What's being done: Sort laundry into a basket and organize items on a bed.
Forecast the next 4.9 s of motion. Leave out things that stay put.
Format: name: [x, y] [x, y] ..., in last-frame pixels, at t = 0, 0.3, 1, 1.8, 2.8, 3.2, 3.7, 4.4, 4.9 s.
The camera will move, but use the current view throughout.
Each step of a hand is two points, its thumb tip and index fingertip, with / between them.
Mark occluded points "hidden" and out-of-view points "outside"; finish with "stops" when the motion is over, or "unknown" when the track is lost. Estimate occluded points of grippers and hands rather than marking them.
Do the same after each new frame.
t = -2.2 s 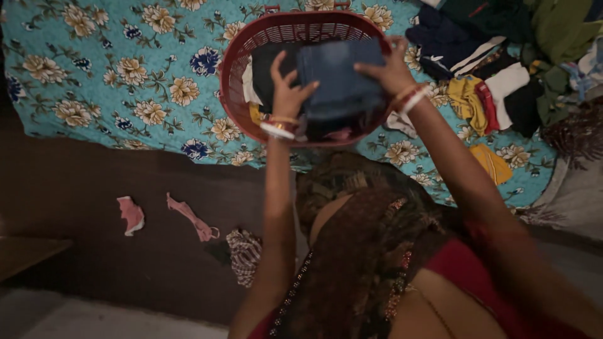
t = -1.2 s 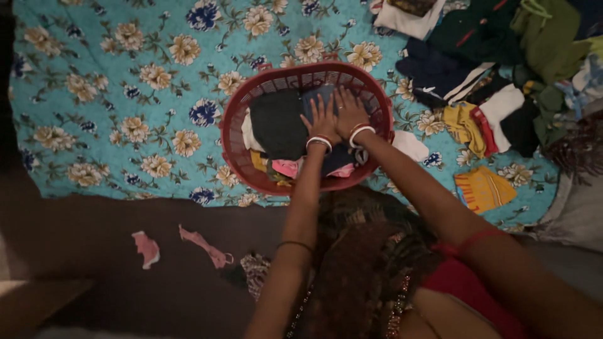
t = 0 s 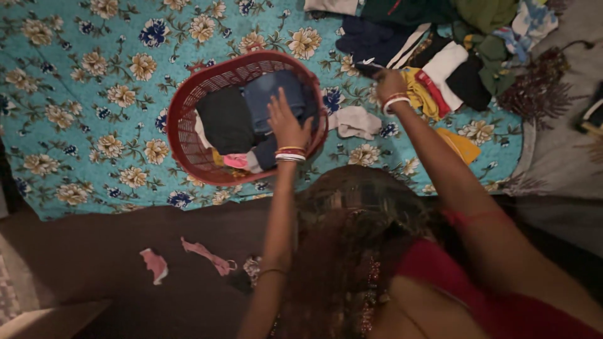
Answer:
navy garment with white stripes: [391, 45] [391, 45] [392, 49] [401, 144] [353, 143] [343, 133] [284, 156] [209, 151] [228, 139]
left hand: [312, 120]/[277, 90] [336, 119]/[312, 94] [349, 127]/[338, 100] [385, 134]/[392, 85] [343, 139]/[343, 120] [335, 144]/[335, 129] [288, 170]/[270, 144] [225, 150]/[221, 147] [236, 142]/[218, 137]
right hand: [379, 80]/[376, 76] [385, 88]/[384, 82] [384, 80]/[386, 80] [418, 107]/[411, 90] [362, 148]/[363, 127] [362, 129]/[352, 92] [320, 137]/[307, 124] [235, 164]/[215, 145] [252, 164]/[231, 141]

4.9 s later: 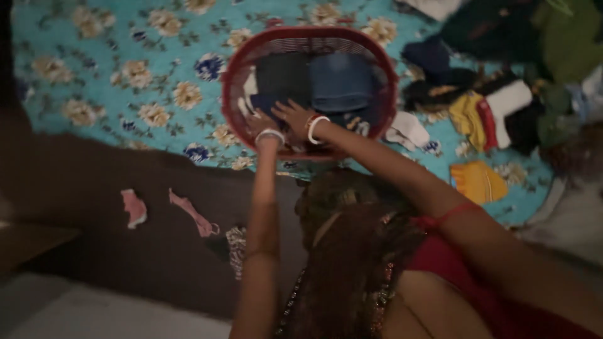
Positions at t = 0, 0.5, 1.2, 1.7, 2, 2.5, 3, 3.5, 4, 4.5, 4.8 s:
small navy garment: [427, 57] [427, 57] [431, 51] [421, 80] [340, 106] [342, 116] stops
dark green cartoon-print garment: [556, 111] [556, 111] [556, 111] [556, 111] [556, 111] [556, 111] [556, 111] [601, 106] [540, 107] [529, 92] [530, 102]
left hand: [268, 113]/[252, 102] [410, 142]/[424, 123] [428, 129]/[431, 112] [430, 113]/[406, 62] [364, 106]/[356, 96] [394, 116]/[391, 92] [463, 142]/[463, 129] [512, 143]/[517, 115] [461, 110]/[474, 88] [481, 95]/[484, 53] [468, 83]/[484, 58]
right hand: [288, 140]/[273, 110] [395, 151]/[394, 140] [427, 81]/[434, 64] [420, 106]/[431, 88] [360, 139]/[351, 133] [450, 149]/[451, 143] [529, 135]/[530, 125] outside [574, 123]/outside [562, 106]/[593, 100] [570, 112]/[590, 95]

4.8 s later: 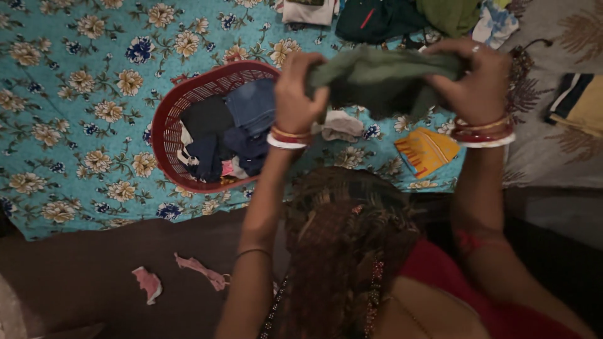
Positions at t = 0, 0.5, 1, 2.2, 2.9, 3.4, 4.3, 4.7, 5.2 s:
dark green cartoon-print garment: [382, 80] [382, 95] [355, 67] [400, 68] [421, 59] [427, 65] [376, 106] [355, 93] [344, 110]
left hand: [321, 83]/[317, 59] [290, 107]/[328, 102] [357, 100]/[354, 66] [366, 125]/[364, 105] [360, 93]/[366, 80] [362, 96]/[372, 82] [358, 143]/[376, 106] [322, 170]/[331, 120] [318, 157]/[317, 127]
right hand: [428, 74]/[433, 54] [449, 61]/[451, 56] [364, 84]/[364, 77] [424, 64]/[428, 39] [448, 43]/[458, 31] [460, 44]/[464, 24] [404, 98]/[382, 75] [386, 37]/[372, 23] [370, 66]/[357, 62]

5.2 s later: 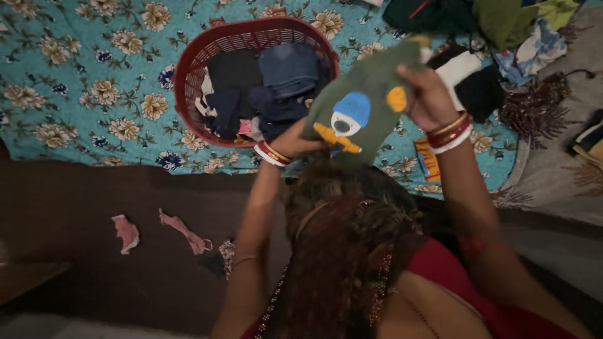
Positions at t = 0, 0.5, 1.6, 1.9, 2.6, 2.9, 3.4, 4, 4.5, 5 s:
dark green cartoon-print garment: [366, 105] [334, 118] [307, 74] [313, 70] [307, 67] [315, 63] [298, 82] stops
olive green drawstring shorts: [504, 21] [504, 21] [504, 21] [504, 21] [504, 21] [504, 21] [504, 21] [504, 21] [493, 4] [452, 104]
left hand: [327, 147]/[333, 116] [321, 141]/[327, 122] [309, 98]/[299, 63] [301, 101]/[304, 76] [300, 94]/[299, 71] [303, 93]/[301, 63] [341, 102]/[336, 91] [409, 116]/[401, 82] [395, 118]/[387, 89] [394, 76]/[410, 74]
right hand: [406, 66]/[394, 59] [375, 142]/[340, 97] [321, 90]/[318, 50] [316, 89]/[317, 64] [312, 89]/[316, 64] [311, 90]/[321, 71] [390, 119]/[376, 101] [464, 122]/[459, 112] [472, 46]/[489, 32] [456, 90]/[446, 78]

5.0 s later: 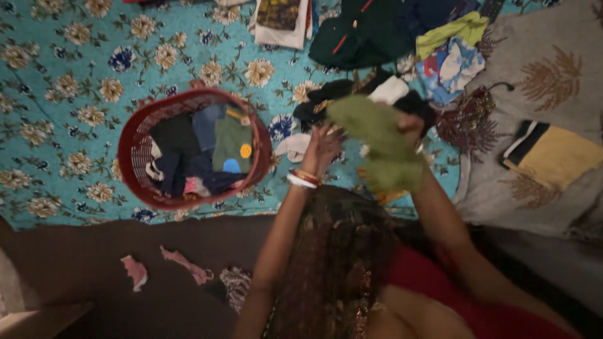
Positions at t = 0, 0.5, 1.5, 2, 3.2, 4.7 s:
olive green drawstring shorts: [379, 139] [319, 147] [299, 178] [307, 163] [329, 143] [308, 176]
left hand: [315, 127]/[334, 119] [308, 156]/[294, 127] [295, 196]/[294, 165] [284, 185]/[265, 173] [286, 178]/[282, 162] [280, 161]/[305, 133]
right hand: [381, 125]/[373, 113] [341, 173]/[346, 149] [319, 177]/[310, 167] [331, 162]/[329, 149] [356, 128]/[357, 123] [304, 194]/[310, 163]

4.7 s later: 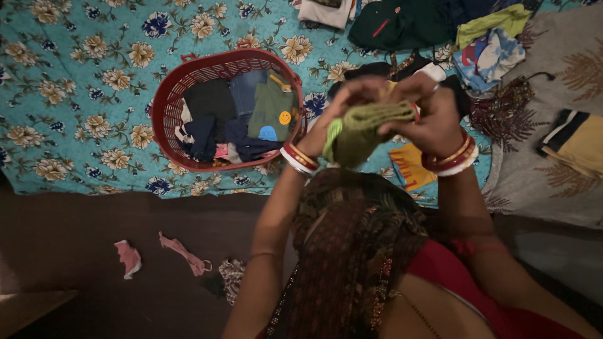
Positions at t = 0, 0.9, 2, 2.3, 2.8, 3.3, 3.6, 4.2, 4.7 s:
olive green drawstring shorts: [367, 128] [361, 115] [406, 127] [381, 133] [282, 131] [262, 150] [255, 139] [196, 101] [200, 96]
left hand: [346, 108]/[369, 86] [339, 142]/[349, 121] [363, 140]/[354, 116] [364, 156]/[320, 110] [287, 152]/[233, 105] [256, 149]/[257, 129] [231, 140]/[243, 131] [194, 110]/[165, 93] [239, 127]/[213, 96]
right hand: [379, 134]/[389, 104] [414, 70]/[377, 70] [416, 136]/[419, 116] [403, 99]/[396, 92] [315, 135]/[310, 113] [291, 123]/[285, 109] [283, 115]/[274, 113] [225, 99]/[229, 62] [231, 120]/[216, 97]

